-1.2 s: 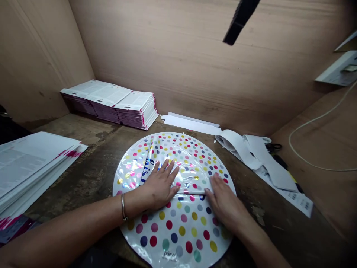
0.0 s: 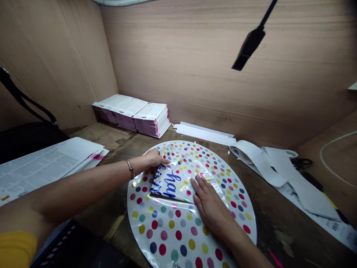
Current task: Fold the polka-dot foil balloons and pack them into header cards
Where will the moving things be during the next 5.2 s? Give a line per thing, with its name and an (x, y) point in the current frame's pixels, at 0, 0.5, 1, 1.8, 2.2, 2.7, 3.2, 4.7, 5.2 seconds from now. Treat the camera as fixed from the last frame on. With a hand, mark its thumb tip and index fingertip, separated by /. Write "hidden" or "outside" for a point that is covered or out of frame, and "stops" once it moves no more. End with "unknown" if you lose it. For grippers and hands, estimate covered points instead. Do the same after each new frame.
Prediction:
folded polka-dot foil balloon: (184, 181) (196, 178) (191, 200) (191, 204) (191, 200) (191, 198) (191, 200) (191, 197) (196, 197)
left hand: (171, 162)/(163, 157) (182, 155)/(182, 153) (168, 198)/(176, 198) (159, 199)/(166, 203) (159, 197)/(166, 200) (160, 197)/(167, 197) (159, 198)/(167, 197) (186, 198)/(194, 185) (186, 197)/(185, 174)
right hand: (194, 194)/(191, 179) (210, 166)/(212, 155) (224, 222)/(209, 211) (230, 225)/(215, 208) (224, 224)/(209, 210) (238, 218)/(231, 204) (227, 232)/(215, 208) (212, 198)/(212, 203) (219, 197)/(220, 185)

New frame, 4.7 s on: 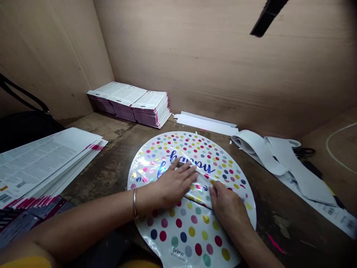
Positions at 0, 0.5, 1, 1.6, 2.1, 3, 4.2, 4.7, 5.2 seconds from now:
folded polka-dot foil balloon: (192, 186) (197, 186) (204, 189) (183, 206) (188, 177) (188, 177) (182, 195) (187, 191) (191, 188)
white printed header card: (45, 156) (45, 156) (45, 156) (45, 156) (45, 156) (45, 156) (45, 156) (1, 160) (4, 155)
left hand: (187, 187)/(196, 174) (188, 186)/(186, 164) (187, 190)/(189, 164) (170, 199)/(181, 200) (170, 183)/(171, 185) (185, 197)/(189, 178) (169, 168)/(167, 174) (54, 172)/(55, 163) (75, 167)/(92, 153)
right hand: (213, 187)/(213, 191) (221, 185)/(222, 174) (198, 172)/(202, 171) (203, 221)/(186, 200) (201, 190)/(198, 196) (195, 194)/(191, 172) (186, 187)/(186, 177) unknown

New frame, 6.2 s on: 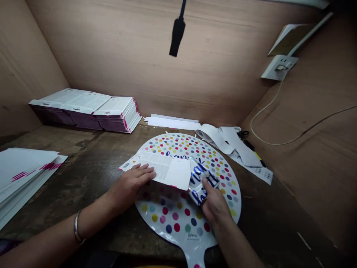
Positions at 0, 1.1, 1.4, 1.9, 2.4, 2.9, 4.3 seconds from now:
folded polka-dot foil balloon: (200, 181) (180, 195) (216, 196) (199, 201) (190, 207) hidden hidden
white printed header card: (159, 168) (158, 189) (170, 191) (172, 196) (172, 201) (175, 185) (175, 182)
left hand: (144, 183)/(157, 178) (162, 225)/(181, 178) (166, 214)/(178, 170) (167, 221)/(181, 173) (166, 226)/(184, 181) (168, 208)/(176, 187) (162, 199)/(168, 191)
right hand: (203, 175)/(206, 173) (191, 184)/(189, 182) (218, 186)/(217, 180) (199, 188)/(198, 186) (191, 198)/(188, 203) (191, 205)/(184, 193) (173, 196)/(167, 196)

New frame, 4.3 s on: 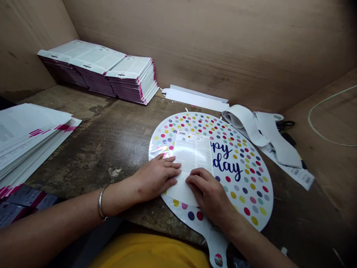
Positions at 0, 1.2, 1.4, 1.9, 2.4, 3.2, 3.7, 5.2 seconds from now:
white printed header card: (191, 165) (192, 166) (192, 167) (194, 166) (194, 163) (192, 159) (197, 157) (160, 157)
left hand: (177, 181)/(184, 174) (176, 180)/(184, 174) (176, 180)/(183, 173) (174, 177)/(183, 171) (179, 198)/(184, 187) (177, 177)/(180, 156) (199, 181)/(198, 161) (162, 177)/(166, 162)
right hand: (191, 181)/(183, 180) (204, 176)/(202, 180) (205, 175)/(200, 163) (251, 218)/(245, 198) (201, 199)/(196, 185) (197, 177)/(208, 178) (227, 176)/(216, 172) unknown

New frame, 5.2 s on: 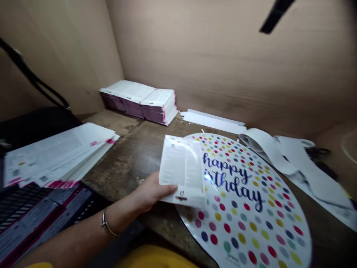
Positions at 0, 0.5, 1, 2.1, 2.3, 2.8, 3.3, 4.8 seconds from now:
white printed header card: (182, 170) (170, 171) (131, 147) (137, 144) stops
round polka-dot birthday foil balloon: (237, 192) (237, 192) (237, 192) (238, 186) (237, 184) (238, 183) (235, 177) (226, 153)
left hand: (183, 189)/(185, 177) (157, 172)/(152, 150) (129, 155)/(131, 147) (210, 213)/(210, 218) (208, 215)/(205, 212) (204, 210)/(208, 214) (212, 175)/(209, 185) unknown

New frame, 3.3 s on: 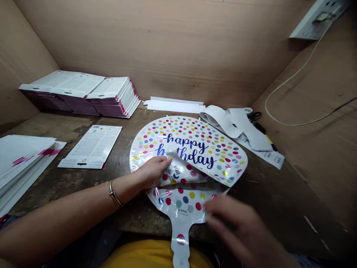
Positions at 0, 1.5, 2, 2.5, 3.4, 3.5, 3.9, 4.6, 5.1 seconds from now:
round polka-dot birthday foil balloon: (188, 153) (180, 135) hidden hidden (184, 154) (180, 154) (174, 159) (179, 142) (176, 147)
right hand: (204, 219)/(199, 208) (196, 150)/(198, 151) unknown

